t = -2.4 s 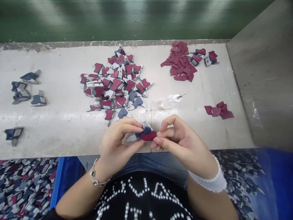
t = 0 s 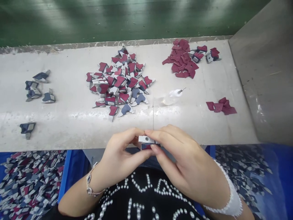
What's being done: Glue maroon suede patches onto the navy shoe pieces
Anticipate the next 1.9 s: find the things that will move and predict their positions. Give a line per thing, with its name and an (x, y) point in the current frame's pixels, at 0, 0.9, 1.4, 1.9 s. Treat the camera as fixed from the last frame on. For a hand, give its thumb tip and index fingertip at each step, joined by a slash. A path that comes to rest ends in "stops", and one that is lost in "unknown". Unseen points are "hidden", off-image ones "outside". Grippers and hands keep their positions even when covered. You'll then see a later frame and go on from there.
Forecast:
navy and grey shoe piece: (147, 141) (154, 145) (114, 88) hidden
maroon suede patch: (148, 147) (153, 153) hidden hidden
left hand: (153, 149)/(151, 140) (157, 153)/(155, 147) (123, 94)/(119, 92) (28, 117)/(28, 117)
right hand: (156, 145)/(144, 139) (156, 148)/(147, 141) (183, 123)/(180, 123) (165, 99)/(165, 92)

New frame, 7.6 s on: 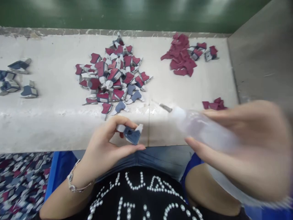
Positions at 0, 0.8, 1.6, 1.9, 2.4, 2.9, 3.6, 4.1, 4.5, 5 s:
navy and grey shoe piece: (132, 134) (138, 129) (135, 126) (138, 125) (140, 125) (139, 126) (137, 127) (133, 136) (134, 146) (142, 139)
maroon suede patch: hidden (206, 102) (180, 133) (156, 135) (145, 128) (141, 130) (135, 132) (135, 140) (137, 143) (140, 145)
clear glue bottle with needle tip: (204, 130) (169, 102) stops
left hand: (141, 145)/(132, 127) (140, 133)/(138, 125) (140, 131)/(133, 125) (141, 130)/(136, 124) (141, 131)/(139, 126) (142, 134)/(138, 129) (137, 136)/(130, 132) (138, 145)/(129, 132) (138, 151)/(135, 139) (140, 147)/(140, 132)
right hand: (188, 128)/(211, 118) (200, 100)/(202, 97) (179, 135)/(177, 133) (155, 138)/(158, 135) (149, 126)/(154, 126) (142, 130)/(149, 122) (143, 134)/(135, 117) (149, 141)/(129, 123) (153, 151)/(133, 137) (149, 145)/(139, 132)

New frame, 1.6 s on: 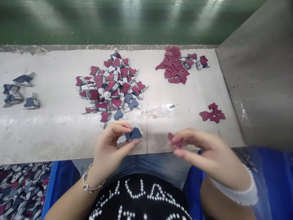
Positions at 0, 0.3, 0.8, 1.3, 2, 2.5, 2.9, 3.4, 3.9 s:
navy and grey shoe piece: (133, 134) (136, 133) (137, 133) (136, 135) (134, 136) (130, 145) (131, 155) (139, 147) (140, 147)
maroon suede patch: (176, 141) (152, 143) (142, 136) (138, 138) (132, 141) (132, 149) (134, 151) (137, 154) (139, 154)
left hand: (138, 139)/(130, 133) (139, 137)/(133, 132) (139, 139)/(136, 134) (140, 141)/(135, 138) (134, 144)/(127, 141) (136, 153)/(126, 141) (135, 159)/(131, 148) (137, 155)/(136, 141) (141, 166)/(138, 144)
right hand: (174, 143)/(172, 140) (151, 146)/(154, 143) (145, 135)/(151, 134) (139, 138)/(145, 130) (139, 143)/(131, 126) (145, 150)/(126, 133) (149, 159)/(130, 146) (145, 153)/(136, 141) (142, 151)/(136, 147)

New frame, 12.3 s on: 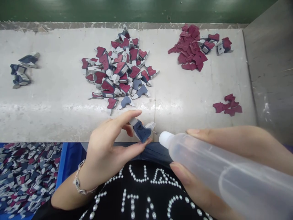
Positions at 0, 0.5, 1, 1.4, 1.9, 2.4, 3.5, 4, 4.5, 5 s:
navy and grey shoe piece: (142, 131) (136, 133) (131, 130) (138, 124) (140, 122) (148, 116) (152, 120) (152, 121) (148, 132) (144, 136)
maroon suede patch: hidden hidden hidden (215, 107) (195, 115) (153, 119) (150, 126) (152, 128) (152, 138) (150, 138)
left hand: (144, 138)/(141, 111) (145, 140)/(133, 122) (145, 139)/(130, 125) (145, 130)/(137, 118) (149, 129)/(139, 119) (149, 122)/(145, 116) (150, 134)/(149, 123) (150, 135)/(148, 127) (149, 143)/(145, 117) (148, 142)/(150, 127)

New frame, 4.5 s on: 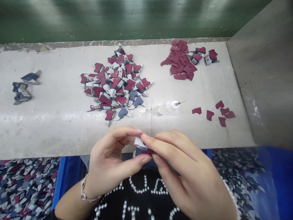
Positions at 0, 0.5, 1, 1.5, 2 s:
navy and grey shoe piece: (143, 146) (140, 149) (144, 144) (140, 141) hidden
maroon suede patch: (147, 152) (146, 151) (145, 150) (141, 146) hidden
left hand: (146, 156)/(139, 132) (145, 154)/(145, 140) (152, 163)/(148, 139) (142, 147)/(138, 127) (44, 82)/(38, 77)
right hand: (157, 155)/(140, 137) (155, 156)/(138, 141) (151, 148)/(143, 143) (158, 155)/(146, 138) (161, 112)/(162, 102)

